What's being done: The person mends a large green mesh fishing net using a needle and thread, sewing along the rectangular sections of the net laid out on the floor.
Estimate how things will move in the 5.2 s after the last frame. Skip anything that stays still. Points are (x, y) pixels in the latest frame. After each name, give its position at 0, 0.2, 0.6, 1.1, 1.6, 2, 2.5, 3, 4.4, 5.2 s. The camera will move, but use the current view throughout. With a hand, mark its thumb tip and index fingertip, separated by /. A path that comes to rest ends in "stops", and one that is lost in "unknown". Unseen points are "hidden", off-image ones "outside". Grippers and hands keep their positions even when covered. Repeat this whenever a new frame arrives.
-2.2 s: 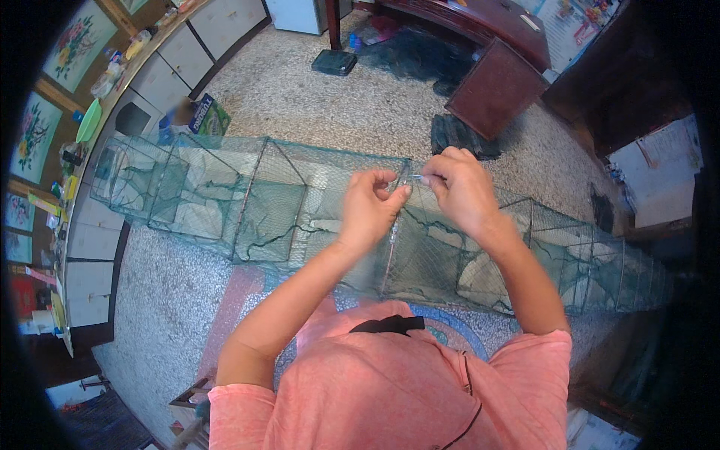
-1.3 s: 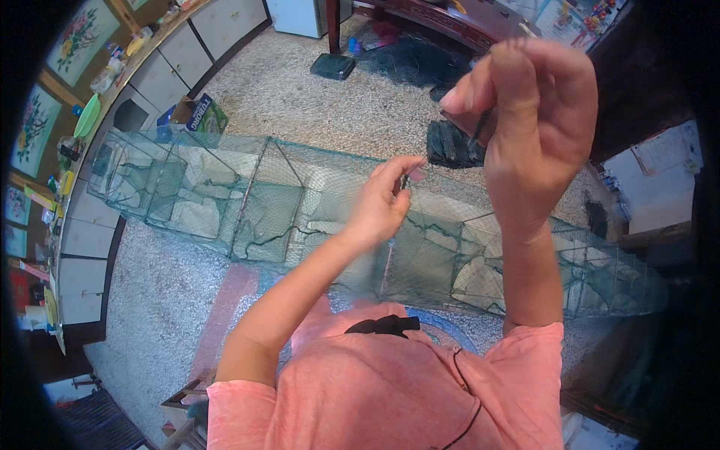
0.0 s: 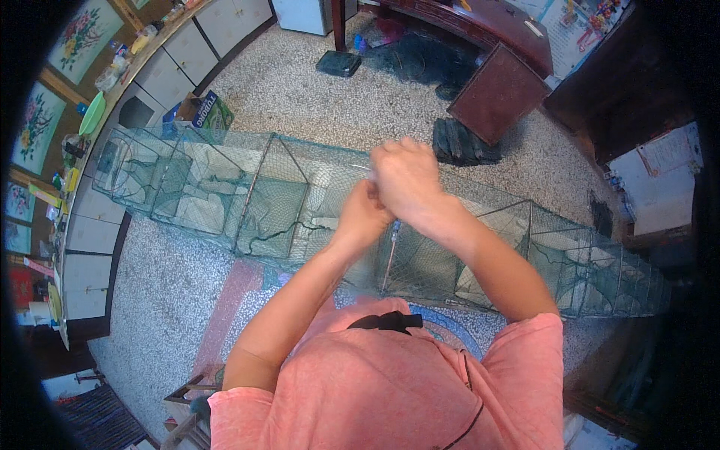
netting needle with green thread: (370, 172) (380, 175) (399, 181) (423, 189) (359, 110) (293, 42) (477, 120) hidden (429, 188) (424, 198)
left hand: (400, 205)/(389, 183) (397, 202)/(380, 173) (402, 206)/(398, 184) (405, 210)/(389, 195) (368, 208)/(364, 194) (364, 196)/(356, 168) (354, 183)/(348, 186) (344, 228)/(344, 217) (389, 248)/(387, 219) (398, 251)/(388, 185)
right hand: (376, 168)/(378, 161) (349, 103)/(356, 98) (458, 119)/(459, 115) (436, 193)/(435, 194) (354, 197)/(358, 182) (306, 83)/(313, 81) (473, 141)/(475, 142) (355, 211)/(363, 208) (447, 196)/(443, 187) (443, 202)/(435, 197)

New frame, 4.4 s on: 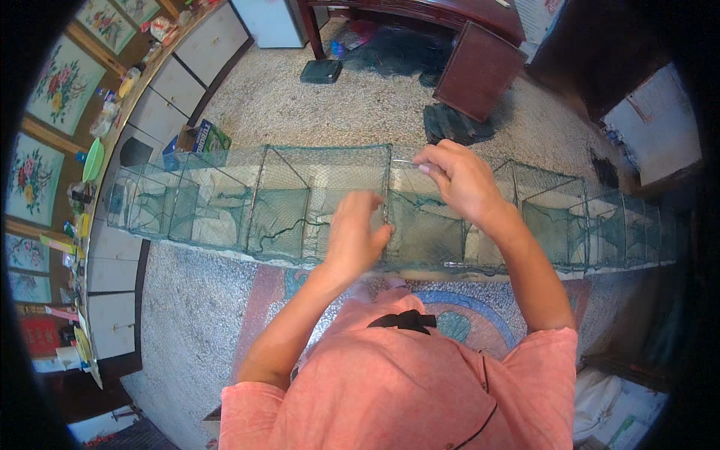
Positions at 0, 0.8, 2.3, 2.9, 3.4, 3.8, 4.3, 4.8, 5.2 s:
netting needle with green thread: (412, 163) (412, 174) (412, 156) (369, 187) (380, 193) (388, 198) (398, 204) (388, 201) (416, 180)
left hand: (388, 225)/(381, 199) (397, 227)/(379, 170) (394, 228)/(383, 202) (395, 225)/(375, 196) (394, 224)/(368, 182) (386, 222)/(384, 198) (386, 241)/(375, 238) (378, 243)/(376, 245) (388, 247)/(395, 238)
right hand: (429, 167)/(424, 160) (430, 175)/(422, 172) (435, 158)/(431, 150) (383, 184)/(385, 180) (387, 42)/(375, 43) (451, 121)/(447, 125) (390, 228)/(405, 221) (388, 220)/(399, 216) (422, 185)/(411, 182)

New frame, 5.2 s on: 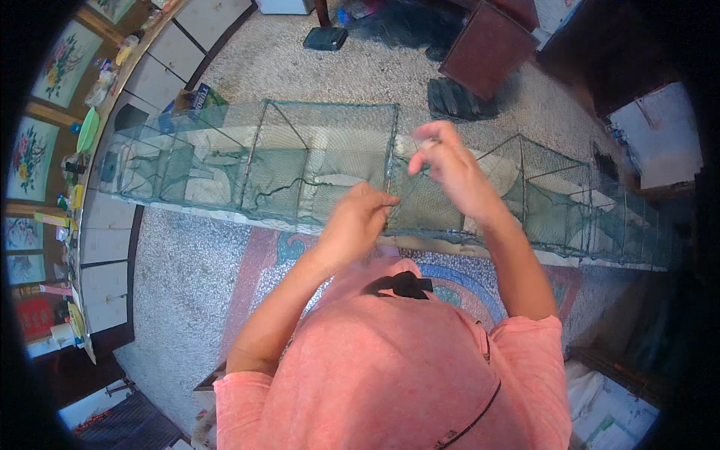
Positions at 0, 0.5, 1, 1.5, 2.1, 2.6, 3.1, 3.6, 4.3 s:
netting needle with green thread: (422, 142) (419, 147) (378, 153) (396, 150) (423, 145) (371, 161) (395, 160) (421, 158) (359, 167)
left hand: (388, 210)/(395, 201) (386, 206)/(376, 163) (390, 205)/(373, 163) (389, 205)/(374, 148) (393, 208)/(385, 178) (393, 207)/(376, 173) (391, 204)/(379, 159) (393, 207)/(382, 189) (385, 205)/(372, 180)
right hand: (427, 147)/(416, 144) (439, 153)/(437, 146) (393, 151)/(394, 151) (359, 92)/(365, 88) (439, 151)/(440, 144) (385, 157)/(386, 150) (340, 107)/(344, 101) (440, 162)/(433, 156) (372, 169)/(374, 161)

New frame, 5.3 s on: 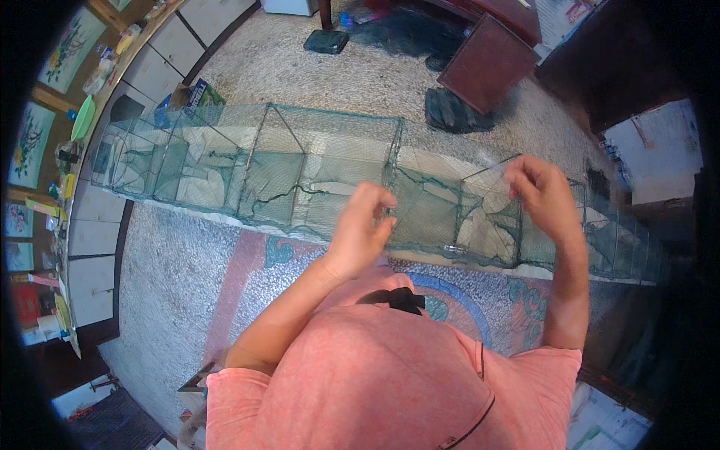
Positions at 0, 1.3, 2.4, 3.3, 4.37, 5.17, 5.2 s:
netting needle with green thread: (499, 168) hidden (411, 203) hidden (419, 207) (348, 210) (350, 210)
left hand: (393, 223)/(388, 206) (387, 220)/(364, 181) (389, 228)/(378, 207) (393, 222)/(369, 193) (368, 240)/(376, 238) stops
right hand: (510, 179)/(509, 180) (448, 73)/(437, 75) (423, 205)/(423, 200) (314, 161)/(325, 154) (437, 211)/(437, 205) (359, 209)/(362, 202) (348, 209)/(352, 203)

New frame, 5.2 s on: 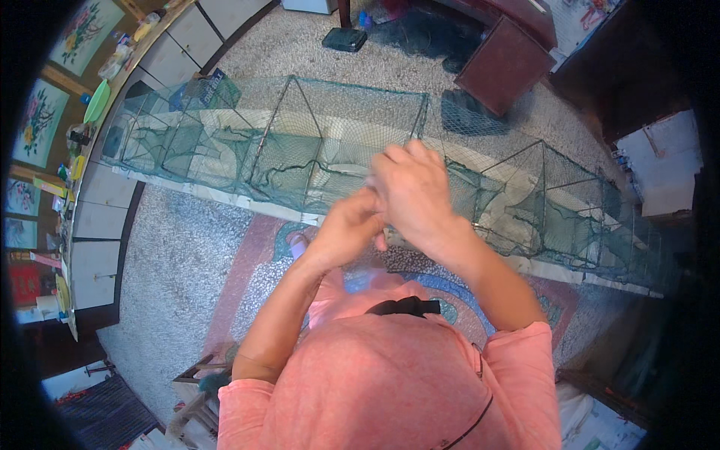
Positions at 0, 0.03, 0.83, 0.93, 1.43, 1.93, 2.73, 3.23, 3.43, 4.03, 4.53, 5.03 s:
netting needle with green thread: (368, 182) (370, 182) (431, 177) (440, 176) (408, 188) hidden hidden (422, 202) (397, 199) (433, 206) (499, 220) (445, 210)
left hand: (390, 219)/(394, 215) (389, 222)/(393, 212) (395, 213)/(405, 211) (390, 222)/(400, 222) (388, 222)/(394, 223) (385, 226)/(386, 215) (396, 212)/(404, 210) (376, 226)/(384, 226) (378, 220)/(387, 220) (382, 221)/(376, 201) (418, 238)/(421, 199) (366, 242)/(384, 238)
right hand: (379, 181)/(383, 174) (368, 179)/(372, 172) (494, 155)/(495, 151) (465, 180)/(464, 172) (422, 190)/(422, 182) (350, 175)/(357, 169) (506, 166)/(508, 152) (440, 204)/(436, 202) (415, 201)/(415, 194) (348, 171)/(359, 163) (504, 227)/(516, 207) (483, 194)/(479, 185)

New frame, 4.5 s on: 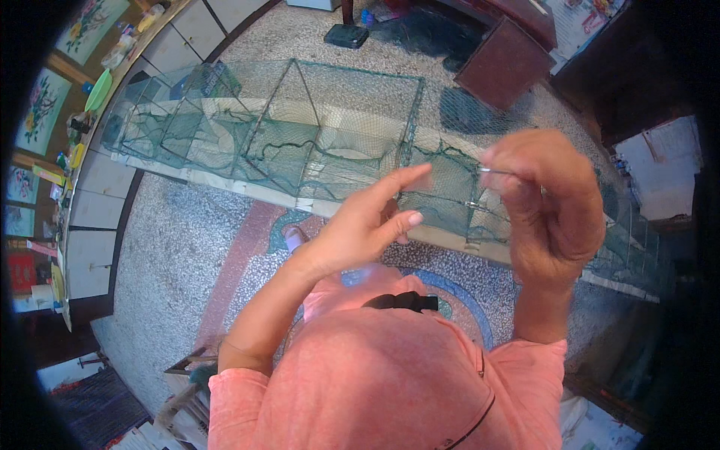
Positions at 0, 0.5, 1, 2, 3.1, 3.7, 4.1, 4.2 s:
netting needle with green thread: (495, 171) (441, 180) (417, 184) hidden (430, 214) (408, 200) (400, 198) (387, 169)
left hand: (413, 212)/(417, 174) (360, 217)/(379, 214) (371, 206)/(384, 200) (387, 203)/(382, 181) (365, 219)/(383, 209) (384, 193)/(387, 191) stops
right hand: (500, 178)/(511, 157) (480, 169)/(475, 160) (436, 186)/(432, 181) (326, 201)/(337, 185) (442, 223)/(439, 212) (412, 205)/(412, 198) (413, 212)/(416, 204) (411, 203)/(413, 195)

